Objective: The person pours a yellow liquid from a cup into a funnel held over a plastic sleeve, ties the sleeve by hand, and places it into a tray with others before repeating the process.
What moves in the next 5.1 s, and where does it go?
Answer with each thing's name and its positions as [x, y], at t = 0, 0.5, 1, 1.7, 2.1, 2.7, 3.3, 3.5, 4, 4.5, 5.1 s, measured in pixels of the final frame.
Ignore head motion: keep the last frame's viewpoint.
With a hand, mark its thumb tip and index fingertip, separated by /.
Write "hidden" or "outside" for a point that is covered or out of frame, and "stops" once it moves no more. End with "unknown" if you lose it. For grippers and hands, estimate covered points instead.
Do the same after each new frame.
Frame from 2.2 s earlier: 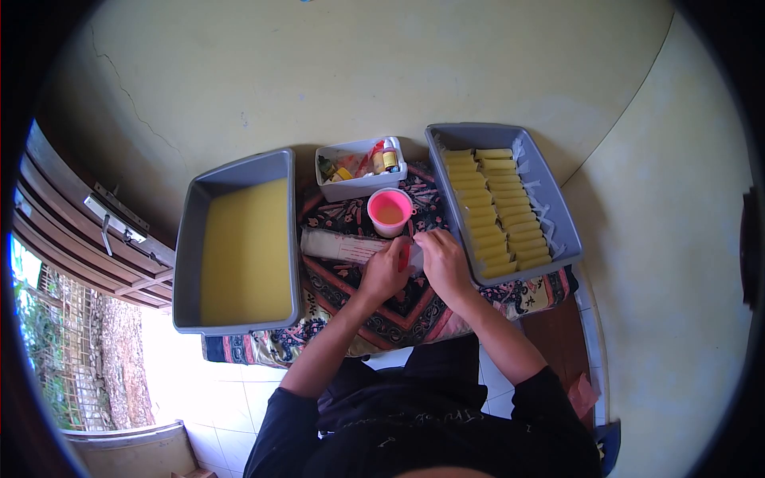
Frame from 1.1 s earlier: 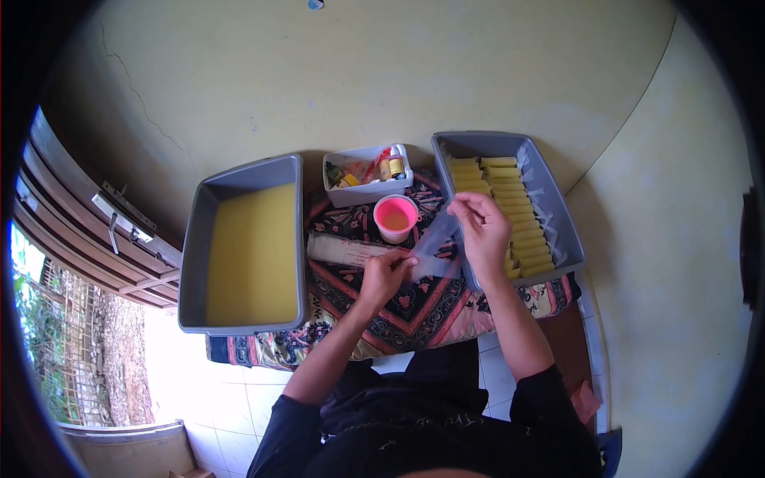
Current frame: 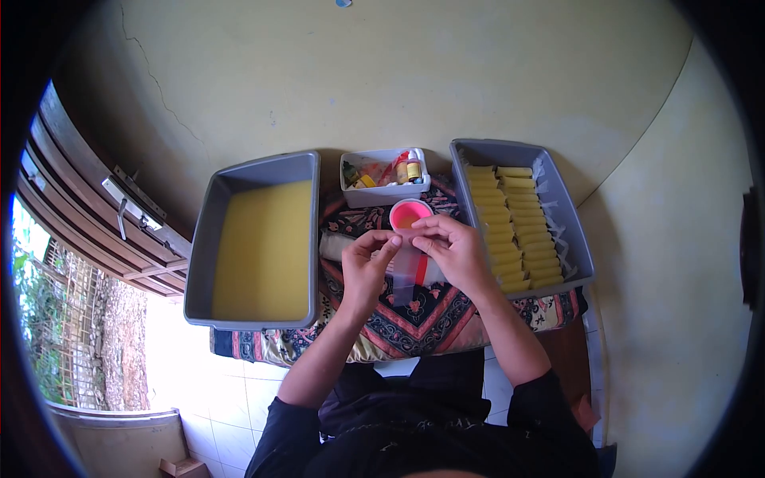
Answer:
pink plastic funnel: [411, 215] [411, 215] [411, 215] [411, 215] [411, 215] [411, 215] [411, 215] [411, 215] [409, 219] [411, 214] [416, 193]
clear plastic sleeve: [404, 265] [386, 244] [386, 227] [397, 226] [403, 239] [402, 251] [402, 248] [397, 252] [381, 244] stops
left hand: [398, 237]/[399, 235] [378, 225]/[381, 227] [376, 213]/[380, 212] [392, 211]/[393, 206] [402, 227]/[398, 215] [403, 233]/[404, 229] [400, 230]/[402, 227] [396, 236]/[398, 234] [379, 231]/[380, 230] [377, 230]/[379, 230] [386, 229]/[385, 227]
right hand: [415, 239]/[415, 223] [397, 227]/[397, 211] [391, 214]/[393, 205] [409, 202]/[409, 199] [414, 218]/[416, 217] [415, 228]/[415, 228] [413, 227]/[413, 222] [407, 232]/[407, 227] [420, 230]/[414, 225] [418, 222]/[423, 222] [425, 208]/[427, 205]

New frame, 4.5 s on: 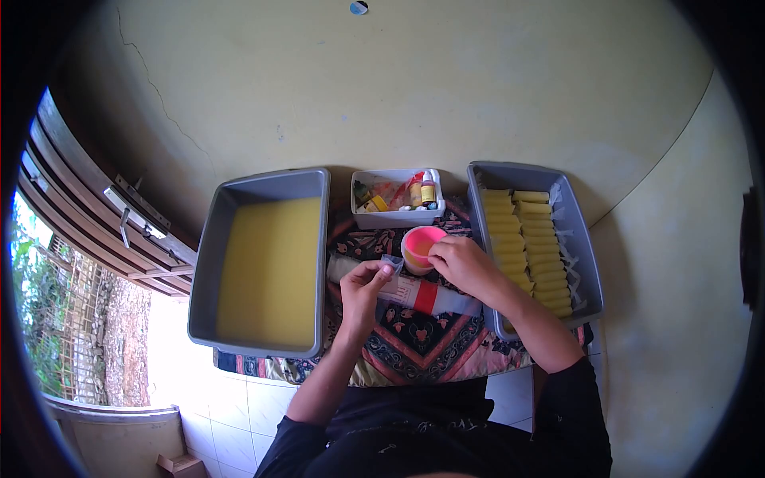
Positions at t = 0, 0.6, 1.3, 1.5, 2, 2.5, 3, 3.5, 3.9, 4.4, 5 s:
pink plastic funnel: [423, 243] [430, 224] [443, 210] [443, 210] [436, 220] [412, 231] [404, 236] [410, 234] [400, 240] [388, 238] [391, 252]
clear plastic sleeve: [388, 280] [394, 279] [402, 273] [404, 272] [405, 279] [401, 289] [393, 283] [400, 293] [399, 295] [394, 292] [394, 303]
left hand: [388, 264]/[390, 263] [397, 264]/[396, 260] [405, 257]/[402, 253] [410, 255]/[408, 251] [412, 252]/[409, 246] [413, 257]/[411, 246] [391, 257]/[397, 247] [404, 259]/[409, 252] [407, 264]/[408, 255] [399, 260]/[399, 248] [399, 278]/[398, 265]
right hand: [431, 257]/[436, 257] [439, 247]/[442, 244] [456, 232]/[458, 225] [462, 228]/[465, 222] [455, 238]/[456, 230] [442, 234]/[445, 228] [434, 230]/[435, 221] [430, 252]/[431, 237] [429, 251]/[428, 235] [438, 243]/[451, 240] [444, 239]/[446, 247]

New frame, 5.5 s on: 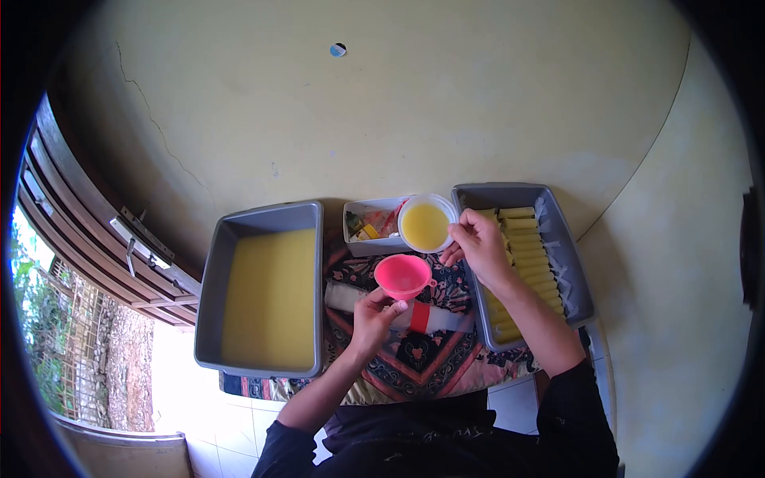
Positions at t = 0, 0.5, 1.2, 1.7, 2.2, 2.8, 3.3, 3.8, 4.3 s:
pink plastic funnel: [403, 276] [406, 273] [404, 271] [399, 258] [398, 258] [397, 257] [368, 249] [367, 258] [381, 265]
clear plastic measuring cup: [427, 225] [421, 229] [414, 226] [413, 197] [412, 201] [411, 202] [427, 205] [409, 263] [414, 274]
clear plastic sleeve: [399, 326] [400, 321] [403, 320] [397, 311] [398, 313] [397, 312] [387, 298] [386, 301] [392, 313]
left hand: [408, 302]/[407, 290] [412, 298]/[409, 287] [412, 294]/[410, 280] [408, 285]/[405, 270] [408, 284]/[405, 270] [406, 284]/[404, 271] [387, 275]/[384, 265] [383, 282]/[382, 273] [392, 289]/[390, 281]
right hand: [450, 223]/[456, 234] [445, 227]/[455, 242] [439, 223]/[451, 237] [443, 198]/[452, 215] [442, 200]/[452, 219] [440, 201]/[450, 220] [453, 206]/[454, 220] [428, 259]/[430, 266] [428, 266]/[433, 270]

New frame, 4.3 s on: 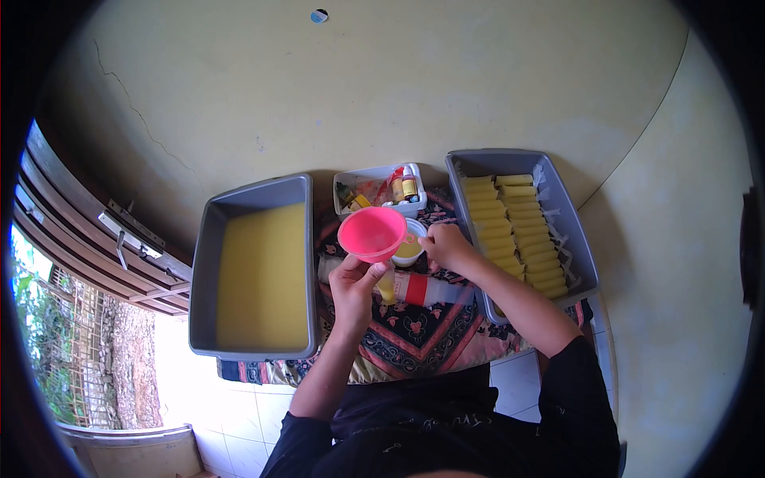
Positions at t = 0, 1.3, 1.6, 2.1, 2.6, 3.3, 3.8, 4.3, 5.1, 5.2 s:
pink plastic funnel: [372, 234] [403, 237] [403, 248] stops
clear plastic sleeve: [386, 286] [390, 273] [403, 260] [419, 244] [423, 241] [420, 272] [427, 276] [432, 276] [424, 265] [421, 256]
left hand: [385, 260]/[383, 251] [397, 245]/[397, 238] [404, 235]/[405, 224] [389, 222]/[410, 225] [398, 220]/[421, 216] [410, 260]/[420, 262] [419, 268]/[429, 273] [423, 271]/[434, 276] [417, 259]/[422, 250] [416, 252]/[418, 243]
right hand: [423, 235]/[429, 240] [417, 254]/[408, 230] [409, 241]/[406, 231] [430, 208]/[430, 210] [432, 206]/[431, 207] [415, 225]/[420, 224] [420, 237]/[424, 237] [421, 241]/[424, 241] [421, 234]/[423, 233] [423, 230]/[426, 230]

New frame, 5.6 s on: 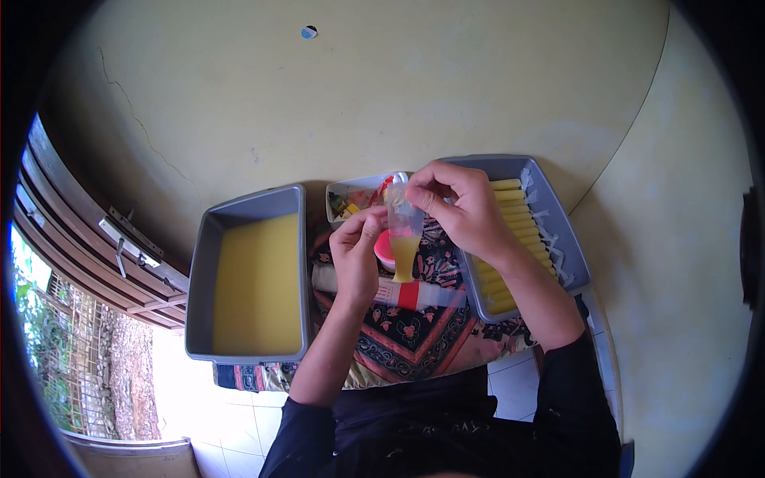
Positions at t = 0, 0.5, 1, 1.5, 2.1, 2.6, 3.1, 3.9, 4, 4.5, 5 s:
clear plastic sleeve: [404, 233] [417, 261] [419, 276] [421, 276] [402, 244] [409, 251] [411, 271] [406, 264] [405, 266] [397, 260] [403, 275]
left hand: [378, 215]/[386, 206] [406, 252]/[415, 253] [411, 271]/[420, 277] [414, 274]/[423, 280] [399, 238]/[397, 227] [396, 234]/[416, 225] [412, 257]/[425, 267] [402, 242]/[424, 252] [410, 249]/[422, 263] [398, 253]/[403, 272] [402, 251]/[408, 257]
right hand: [409, 189]/[413, 190] [410, 204]/[417, 209] [406, 235]/[412, 236] [408, 239]/[413, 240] [404, 212]/[409, 213] [406, 202]/[408, 203] [412, 217]/[415, 224] [417, 217]/[419, 226] [417, 216]/[419, 225] [423, 211]/[416, 201] [414, 250]/[413, 245]

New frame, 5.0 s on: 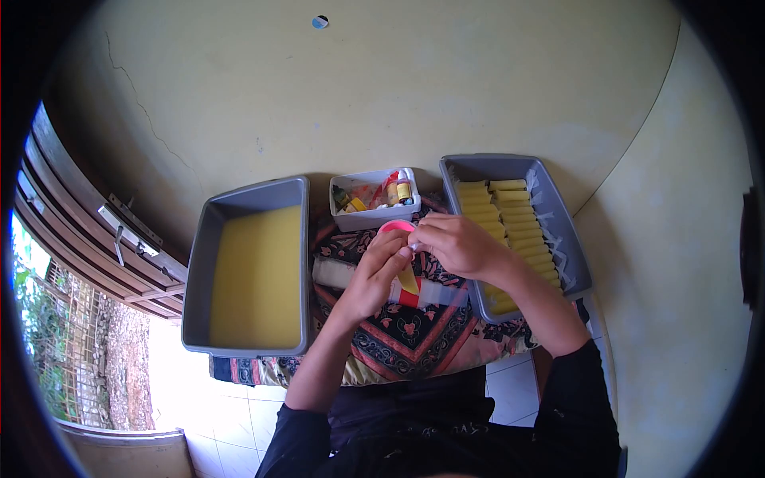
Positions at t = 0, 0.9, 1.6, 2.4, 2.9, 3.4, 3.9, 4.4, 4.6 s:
clear plastic sleeve: [408, 271] [396, 256] [399, 261] [389, 268] [401, 269] [405, 271] [390, 257] [396, 273] [394, 273]
left hand: [407, 247]/[413, 253] [404, 252]/[403, 250] [409, 254]/[409, 250] [401, 260]/[399, 254] [407, 262]/[404, 252] [409, 248]/[403, 242] [398, 249]/[392, 242] stops
right hand: [419, 246]/[419, 241] [426, 221]/[434, 237] [411, 238]/[419, 240] [407, 248]/[409, 252] [415, 262]/[417, 259] [412, 242]/[417, 237] [409, 249]/[409, 239] [405, 247]/[404, 238] [403, 243]/[398, 234]

